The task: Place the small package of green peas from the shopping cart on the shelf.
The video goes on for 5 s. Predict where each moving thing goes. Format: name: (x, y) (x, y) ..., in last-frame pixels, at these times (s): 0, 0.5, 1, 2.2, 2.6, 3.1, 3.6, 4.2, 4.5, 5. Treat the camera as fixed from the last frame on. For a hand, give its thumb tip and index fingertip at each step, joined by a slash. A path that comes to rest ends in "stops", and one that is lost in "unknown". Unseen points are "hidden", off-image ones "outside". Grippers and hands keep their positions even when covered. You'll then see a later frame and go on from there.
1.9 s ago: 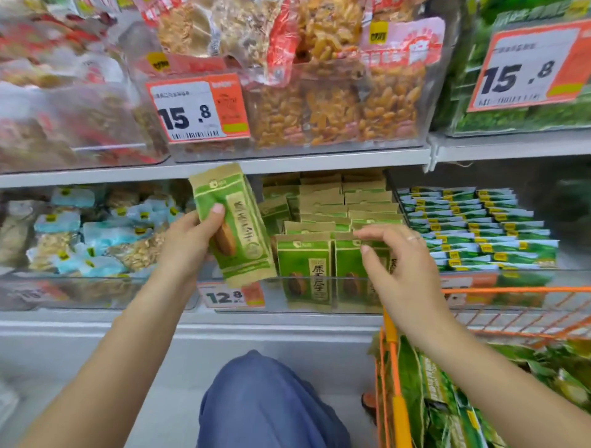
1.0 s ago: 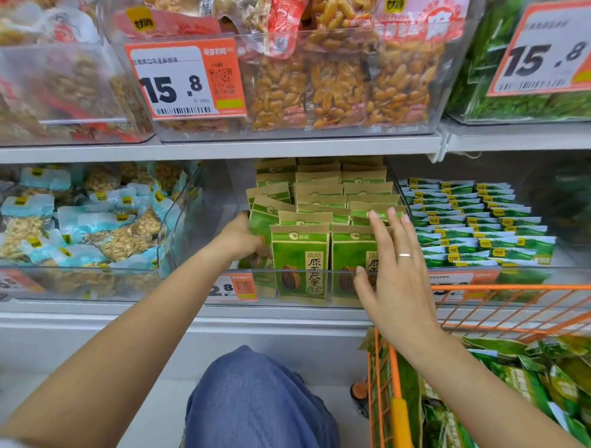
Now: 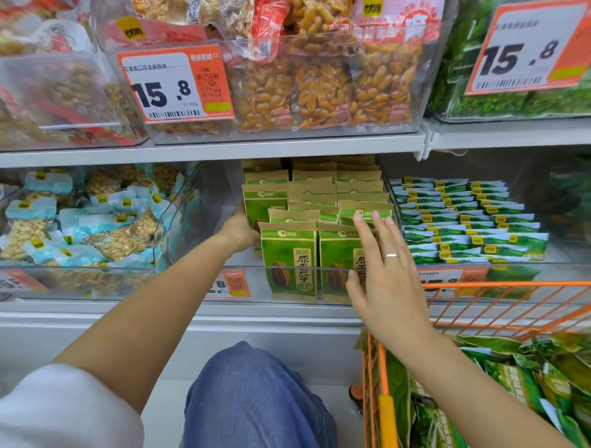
green and tan sunflower seed packet: (266, 209) (265, 209) (265, 194) stops
small green pea packet: hidden hidden hidden (570, 365) (561, 218) (526, 238) (577, 246) (577, 246) (577, 246) hidden
small green pea packet: hidden hidden hidden hidden hidden hidden hidden (577, 327) (567, 287) (536, 241)
left hand: (266, 235)/(252, 207) (265, 237)/(264, 222) (248, 206)/(217, 166) outside/(578, 347) (582, 220)/(551, 213) (525, 245)/(518, 238) (550, 345)/(542, 348) outside/(566, 307) outside/(574, 283) (533, 248)/(527, 248)
right hand: (354, 271)/(359, 215) (355, 271)/(358, 217) (432, 283)/(435, 227) (571, 320)/(576, 323) (580, 306)/outside (578, 313)/outside (544, 363)/(557, 371) outside outside (570, 311)/outside

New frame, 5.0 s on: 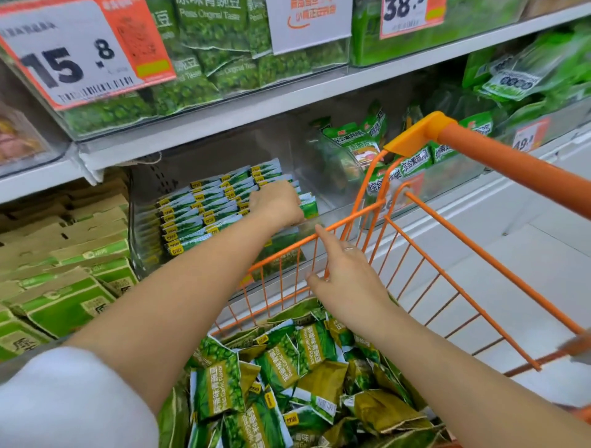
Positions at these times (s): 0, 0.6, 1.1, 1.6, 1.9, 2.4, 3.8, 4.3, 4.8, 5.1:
small green pea packet: (256, 425) (256, 425) (268, 341) (288, 191) (304, 212) (298, 219) (298, 219) hidden hidden hidden
small green pea packet: hidden hidden hidden hidden hidden hidden (265, 387) (261, 267) (317, 207) (312, 219)
left hand: (298, 213)/(293, 215) (283, 375)/(276, 367) (274, 331)/(263, 327) (290, 191)/(281, 178) (304, 221)/(295, 218) (275, 254)/(276, 265) (272, 389)/(267, 364) (277, 276)/(266, 268) (315, 210)/(290, 204) (311, 214)/(295, 204)
right hand: (307, 265)/(316, 215) (301, 297)/(302, 302) (281, 272)/(287, 292) (319, 232)/(321, 217) (325, 239)/(321, 229) (291, 311)/(293, 308) (283, 345)/(287, 333) (281, 262)/(277, 278) (328, 246)/(314, 247) (328, 247)/(312, 246)

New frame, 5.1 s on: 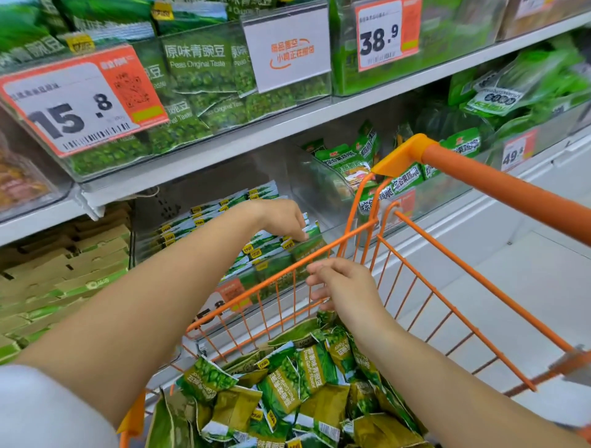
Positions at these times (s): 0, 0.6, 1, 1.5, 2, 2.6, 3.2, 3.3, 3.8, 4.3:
green and tan sunflower seed packet: hidden hidden hidden hidden hidden outside (121, 446) outside outside outside
left hand: (306, 235)/(289, 226) (307, 245)/(287, 242) (311, 255)/(293, 241) (331, 215)/(323, 222) (321, 190)/(323, 207) outside (156, 385)/(166, 368) (72, 415)/(102, 385) outside (13, 359)/outside
right hand: (321, 268)/(305, 268) (314, 272)/(299, 273) (312, 275)/(296, 275) (310, 274)/(295, 275) (309, 277)/(294, 280) outside (179, 343)/(189, 336) (124, 338)/(130, 342) (57, 338)/(55, 296) (89, 334)/(103, 264)

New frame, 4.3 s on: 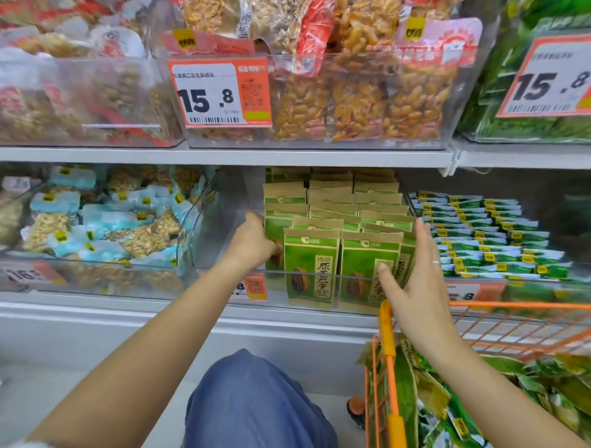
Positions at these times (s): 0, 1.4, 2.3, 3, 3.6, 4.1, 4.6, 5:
small green pea packet: hidden hidden hidden hidden (584, 310) (576, 300) (534, 197) (526, 201)
left hand: (281, 245)/(261, 222) (275, 261)/(287, 244) (237, 170)/(260, 175) (488, 391)/(461, 383) outside/(586, 325) outside/(590, 269) (543, 194)/(531, 175) (517, 231)/(524, 241)
right hand: (378, 262)/(418, 214) (384, 268)/(413, 216) (387, 269)/(408, 215) (507, 380)/(489, 361) outside/(585, 321) outside (586, 263)/(579, 292) outside/(579, 280)

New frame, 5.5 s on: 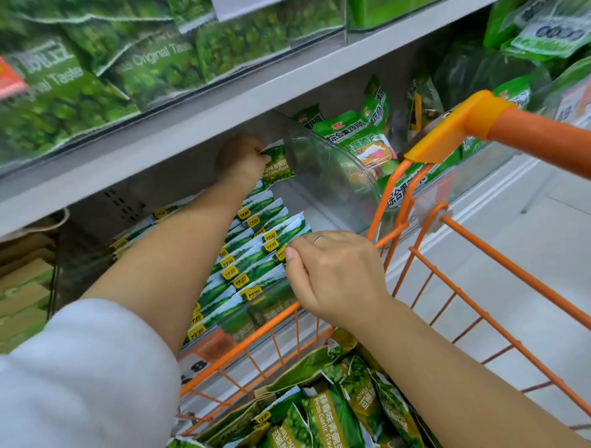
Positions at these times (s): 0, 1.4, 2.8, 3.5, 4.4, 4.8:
small green pea packet: (274, 163) (252, 206) hidden hidden hidden hidden
small green pea packet: hidden hidden (270, 159) (284, 183) (234, 223) hidden
small green pea packet: hidden hidden hidden hidden (331, 361) (299, 349)
left hand: (268, 155)/(261, 152) (287, 416)/(297, 399) (266, 160)/(254, 151) (276, 153)/(268, 151) (315, 410)/(317, 357) (299, 370)/(285, 377)
right hand: (294, 239)/(303, 260) (368, 407)/(405, 388) (318, 251)/(324, 257) (316, 248)/(318, 254) (339, 348)/(345, 351) (314, 353)/(332, 367)

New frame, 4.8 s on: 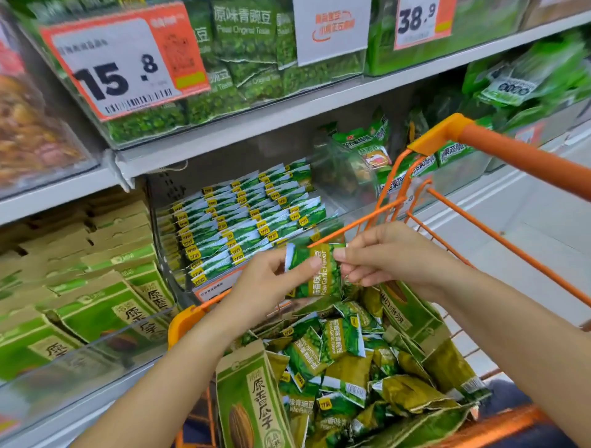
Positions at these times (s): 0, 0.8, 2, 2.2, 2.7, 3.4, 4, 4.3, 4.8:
small green pea packet: (315, 271) (300, 165) (304, 180) (304, 180) hidden hidden hidden hidden hidden
small green pea packet: hidden hidden hidden hidden (317, 327) (308, 238) (307, 175) (312, 184) (312, 185)
left hand: (321, 258)/(306, 280) (305, 164)/(293, 160) (330, 323)/(329, 316) (317, 328)/(318, 315) (313, 303)/(322, 289) (312, 245)/(298, 249) (309, 177)/(296, 171) (298, 182)/(298, 177) (337, 238)/(346, 229)
right hand: (329, 254)/(340, 262) (342, 258)/(345, 206) (338, 309)/(331, 287) (358, 365)/(342, 326) (329, 306)/(314, 307) (334, 256)/(332, 237) (375, 300)/(373, 284) (374, 303)/(377, 286) (362, 310)/(350, 291)

